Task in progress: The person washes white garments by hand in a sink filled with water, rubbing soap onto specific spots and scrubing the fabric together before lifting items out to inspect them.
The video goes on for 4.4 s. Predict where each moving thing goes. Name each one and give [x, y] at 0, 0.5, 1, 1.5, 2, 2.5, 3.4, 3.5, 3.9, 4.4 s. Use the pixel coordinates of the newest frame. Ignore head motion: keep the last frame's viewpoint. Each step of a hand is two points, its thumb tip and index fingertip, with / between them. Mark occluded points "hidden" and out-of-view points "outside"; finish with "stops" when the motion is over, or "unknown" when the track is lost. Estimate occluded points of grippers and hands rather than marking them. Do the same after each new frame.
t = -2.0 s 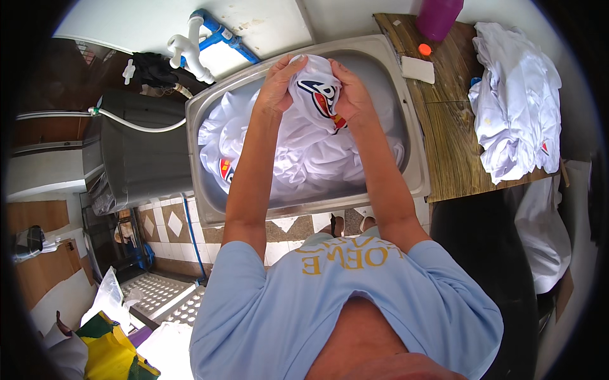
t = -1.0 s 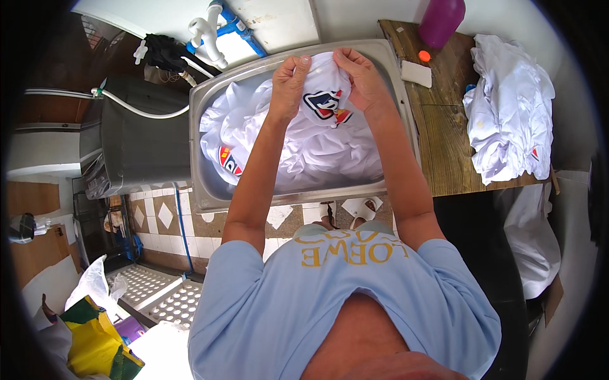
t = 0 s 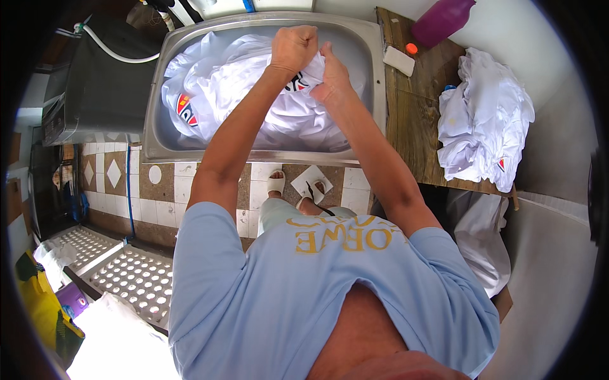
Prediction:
white shirt with red and black logo: [295, 98] [277, 83] [269, 77] [267, 77] [270, 73] [269, 75] [303, 101] [302, 99] [305, 98] [304, 88]
left hand: [332, 46]/[332, 45] [351, 63]/[346, 69] [331, 53]/[326, 62] [332, 54]/[326, 62] [331, 54]/[324, 62] [332, 53]/[323, 62] [324, 52]/[306, 66] [323, 50]/[305, 64] [323, 48]/[303, 62] [306, 30]/[303, 53]
right hand: [327, 43]/[314, 48] [345, 48]/[329, 52] [341, 48]/[328, 51] [341, 49]/[327, 53] [339, 49]/[324, 54] [340, 50]/[326, 55] [325, 48]/[313, 58] [324, 47]/[312, 56] [324, 42]/[311, 53] [341, 41]/[329, 54]

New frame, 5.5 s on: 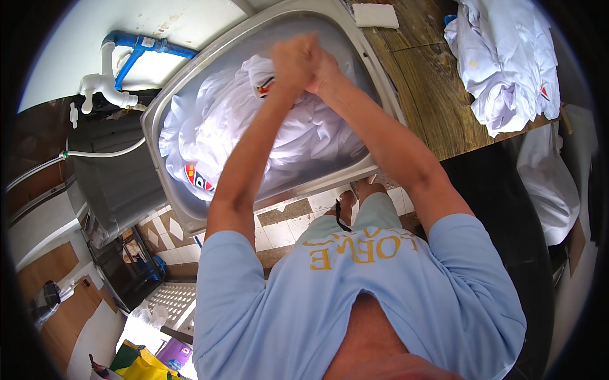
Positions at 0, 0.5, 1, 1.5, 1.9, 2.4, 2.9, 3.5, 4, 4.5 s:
white shirt with red and black logo: [297, 119] [280, 113] [283, 99] [276, 99] [267, 93] [293, 93] [278, 94] [271, 95] [261, 102] [290, 111]
left hand: [310, 35]/[309, 36] [298, 39]/[297, 41] [278, 22]/[272, 44] [260, 24]/[267, 43] [334, 97]/[331, 84] outside outside [245, 36]/[257, 36] [300, 31]/[295, 50] [307, 39]/[302, 44]
right hand: [315, 35]/[300, 41] [299, 41]/[282, 46] [311, 28]/[298, 42] [282, 41]/[272, 50] [295, 37]/[280, 45] [296, 37]/[284, 40] [292, 35]/[280, 40] [289, 37]/[277, 36] [301, 26]/[281, 40] [307, 38]/[284, 47]

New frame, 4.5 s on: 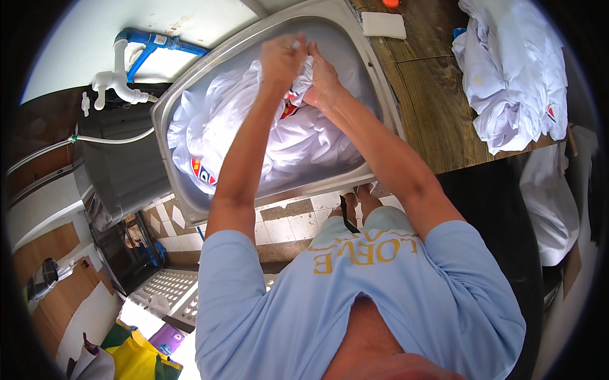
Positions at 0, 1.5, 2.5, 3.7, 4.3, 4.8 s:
white shirt with red and black logo: [295, 114] [294, 99] [284, 97] [287, 96] [296, 112] [291, 92]
left hand: [315, 45]/[311, 49] [283, 49]/[285, 53] [338, 37]/[331, 40] [259, 34]/[267, 43] [295, 35]/[287, 47] [270, 30]/[282, 37]
right hand: [317, 43]/[293, 51] [314, 25]/[299, 34] [335, 32]/[315, 43] [308, 19]/[294, 27] [308, 31]/[292, 46] [316, 11]/[295, 16]

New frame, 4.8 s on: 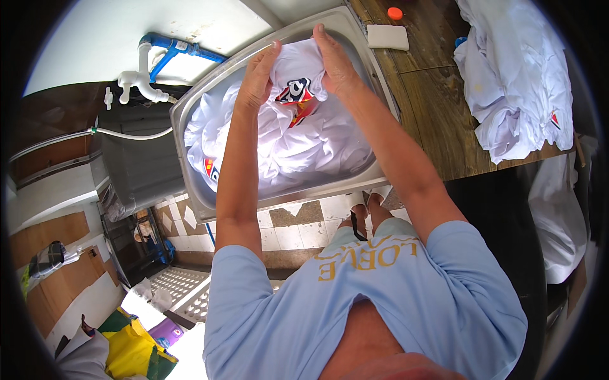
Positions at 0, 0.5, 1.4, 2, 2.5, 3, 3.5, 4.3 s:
white shirt with red and black logo: [298, 103] [296, 107] [294, 107] [296, 102] [299, 87] [298, 88] [285, 95] [285, 108]
left hand: [278, 44]/[290, 51] [282, 55]/[291, 54] [283, 62]/[288, 57] [276, 36]/[283, 38] [370, 56]/[369, 50] [370, 63]/[370, 58] [268, 55]/[279, 48] [270, 41]/[269, 52]
right hand: [320, 26]/[302, 31] [316, 28]/[302, 36] [306, 59]/[299, 41] [298, 49]/[288, 57] [329, 51]/[305, 48] [339, 48]/[305, 49] [300, 27]/[280, 42] [300, 36]/[279, 46]

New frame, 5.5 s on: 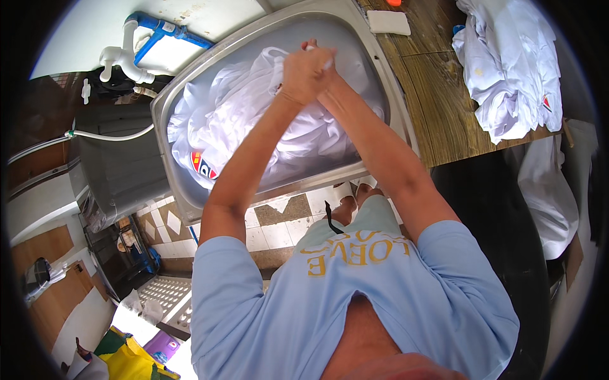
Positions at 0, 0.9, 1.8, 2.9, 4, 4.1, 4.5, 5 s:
white shirt with red and black logo: [269, 90] [281, 98] [290, 106] [277, 95] [291, 97] [291, 98] [289, 98] [274, 90]
left hand: [319, 51]/[316, 43] [338, 53]/[330, 56] [298, 42]/[298, 35] [331, 37]/[325, 37] [271, 34]/[279, 42] [271, 35]/[279, 43] [268, 33]/[276, 44] [332, 44]/[322, 45]
right hand: [316, 42]/[302, 48] [325, 43]/[310, 47] [309, 39]/[294, 46] [327, 39]/[311, 41] [313, 33]/[297, 40] [314, 32]/[298, 39] [311, 25]/[295, 36] [322, 34]/[301, 35]

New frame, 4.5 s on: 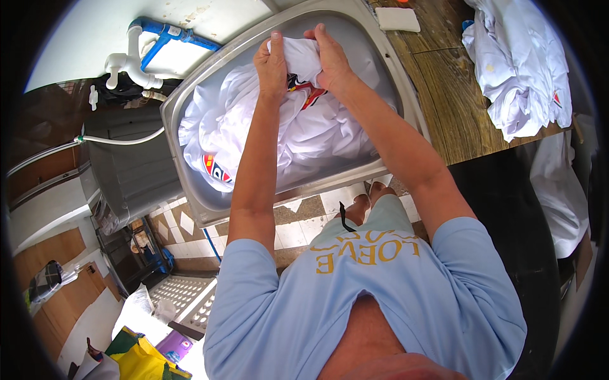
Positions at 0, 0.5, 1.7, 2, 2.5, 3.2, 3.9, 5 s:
white shirt with red and black logo: [302, 98] [287, 89] [300, 104] [303, 100] [281, 92] [273, 97] [303, 90] [311, 68]
left hand: [277, 33]/[287, 44] [343, 42]/[333, 44] [299, 28]/[289, 41] [283, 27]/[290, 45] [321, 32]/[318, 47] [314, 35]/[307, 46] [308, 51]/[313, 52] [379, 32]/[378, 25]
right hand: [321, 24]/[305, 35] [332, 33]/[311, 34] [321, 35]/[303, 44] [330, 31]/[311, 37] [332, 27]/[316, 35] [322, 40]/[301, 44] [337, 18]/[319, 23] [356, 48]/[341, 46]

